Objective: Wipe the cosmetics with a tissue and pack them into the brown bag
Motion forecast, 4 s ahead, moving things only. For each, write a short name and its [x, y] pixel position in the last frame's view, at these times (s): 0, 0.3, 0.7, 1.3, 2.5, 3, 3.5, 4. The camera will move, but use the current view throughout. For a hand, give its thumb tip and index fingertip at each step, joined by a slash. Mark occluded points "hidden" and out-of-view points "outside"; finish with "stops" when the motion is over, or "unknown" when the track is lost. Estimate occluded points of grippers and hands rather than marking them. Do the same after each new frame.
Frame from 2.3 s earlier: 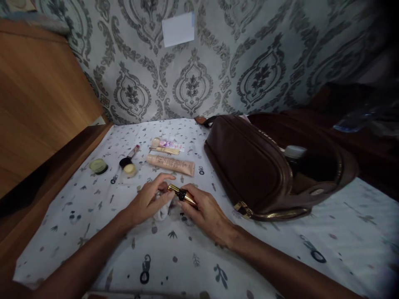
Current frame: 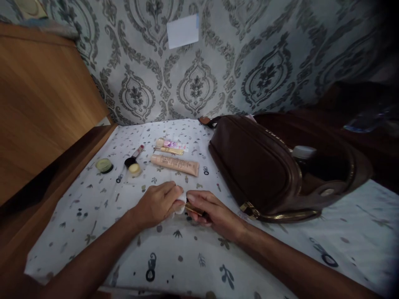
small dark bottle with gold label and cap: [193, 211] [189, 203] [192, 199] [185, 197] [192, 194] [191, 198] [186, 200] [189, 190]
white tissue: [180, 203] [174, 206] [172, 202] [170, 200] [182, 206] [185, 204] [174, 215] [167, 220]
left hand: [183, 199]/[182, 200] [179, 184]/[170, 201] [178, 184]/[180, 186] [172, 177]/[177, 175] [185, 194]/[190, 191] [194, 205]/[191, 201] [184, 187]/[184, 209] [189, 200]/[180, 201]
right hand: [184, 195]/[192, 211] [178, 205]/[186, 211] [188, 187]/[185, 197] [181, 199]/[182, 193] [190, 190]/[186, 186] [187, 197]/[185, 191] [187, 198]/[184, 193] [195, 183]/[195, 179]

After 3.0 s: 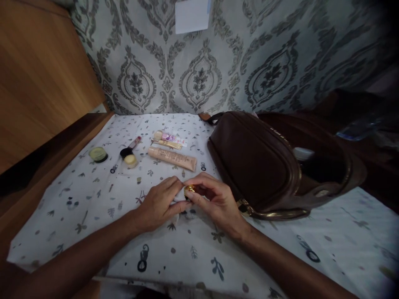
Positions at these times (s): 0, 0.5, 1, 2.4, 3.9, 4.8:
small dark bottle with gold label and cap: [189, 192] [183, 193] [187, 183] [177, 186] [176, 187] [185, 193]
white tissue: [181, 198] [170, 208] [163, 213] [164, 202] [161, 200] [174, 199]
left hand: [191, 199]/[188, 195] [183, 181]/[181, 202] [186, 193]/[176, 194] [170, 171]/[164, 188] [172, 171]/[166, 187] [181, 185]/[179, 193]
right hand: [185, 191]/[183, 185] [185, 191]/[182, 186] [195, 177]/[194, 173] [182, 191]/[185, 186] [184, 194]/[179, 188] [183, 194]/[181, 191]

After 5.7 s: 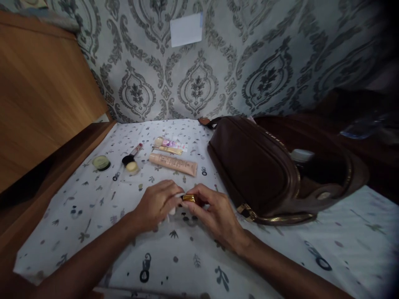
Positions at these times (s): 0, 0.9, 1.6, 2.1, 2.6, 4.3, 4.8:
small dark bottle with gold label and cap: [186, 199] [287, 233] hidden hidden [292, 174] [357, 136] [378, 130]
white tissue: [173, 208] [236, 225] [288, 199] [292, 197] [298, 194] [290, 197] [294, 195]
left hand: [183, 196]/[180, 200] [292, 278]/[247, 251] [253, 192]/[291, 177] unknown
right hand: [183, 201]/[187, 203] outside unknown

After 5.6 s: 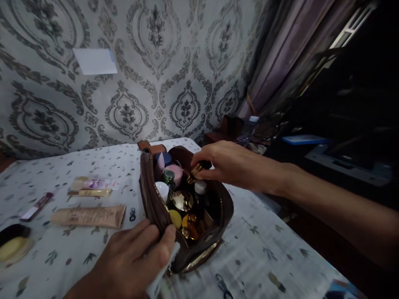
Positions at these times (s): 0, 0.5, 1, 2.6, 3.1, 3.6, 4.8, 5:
small dark bottle with gold label and cap: [195, 173] [189, 176] [187, 179] [186, 181] [186, 181] hidden hidden hidden
white tissue: [165, 267] [164, 269] [167, 262] [163, 270] [98, 278] [36, 206] [22, 264] [50, 267]
slim beige tube with silver cap: [90, 192] [90, 192] [90, 192] [90, 192] [90, 192] [90, 192] [112, 228] [111, 231]
left hand: [158, 270]/[175, 232] [148, 250]/[176, 235] [145, 252]/[177, 235] [157, 249]/[171, 230] [91, 271]/[113, 249] [40, 207]/[51, 199] [14, 237]/[50, 209] [36, 264]/[63, 233]
right hand: [198, 172]/[194, 173] [188, 171]/[190, 175] [189, 174]/[188, 174] unknown

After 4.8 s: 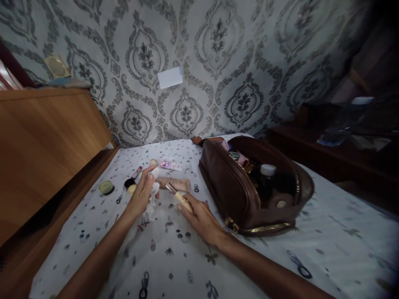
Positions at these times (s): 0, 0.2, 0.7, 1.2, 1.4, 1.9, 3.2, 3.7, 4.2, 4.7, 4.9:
white tissue: [153, 191] [167, 195] [161, 213] [162, 215] [161, 217] [160, 221] [149, 218] [150, 217] [150, 217] [151, 219] [151, 221]
slim beige tube with silver cap: [180, 199] [180, 200] [174, 213] [175, 212] [173, 214] [176, 213] [180, 208] [182, 207] [178, 206] [179, 208] [177, 209]
left hand: [153, 175]/[158, 169] [163, 190]/[169, 181] [162, 186]/[159, 205] [162, 192]/[167, 194] [167, 197]/[164, 204] [164, 192]/[157, 207] [158, 188]/[155, 206] [162, 194]/[163, 195] stops
right hand: [179, 206]/[180, 207] [179, 204]/[180, 208] [175, 217]/[177, 224] [172, 213]/[177, 227] [172, 212]/[173, 227] [175, 218]/[176, 222] [178, 210]/[177, 213] [178, 207]/[177, 212] [180, 204]/[184, 217] [175, 212]/[174, 214] [173, 211]/[175, 218]

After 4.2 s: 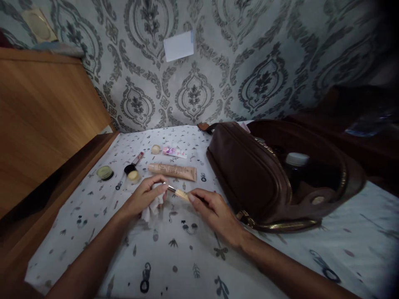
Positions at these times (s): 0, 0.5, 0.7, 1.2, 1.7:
white tissue: [153, 207] [154, 209] [154, 211] [164, 216] [165, 223]
slim beige tube with silver cap: [183, 195] [183, 197] [181, 199] [187, 216] [174, 207]
left hand: [169, 183]/[169, 187] [168, 184]/[169, 186] [169, 184]/[171, 185] [175, 183]/[180, 185] [182, 190]/[182, 196]
right hand: [188, 194]/[192, 209] [182, 203]/[180, 205] [180, 202]/[181, 210] [179, 206]/[180, 217] [178, 210]/[195, 223]

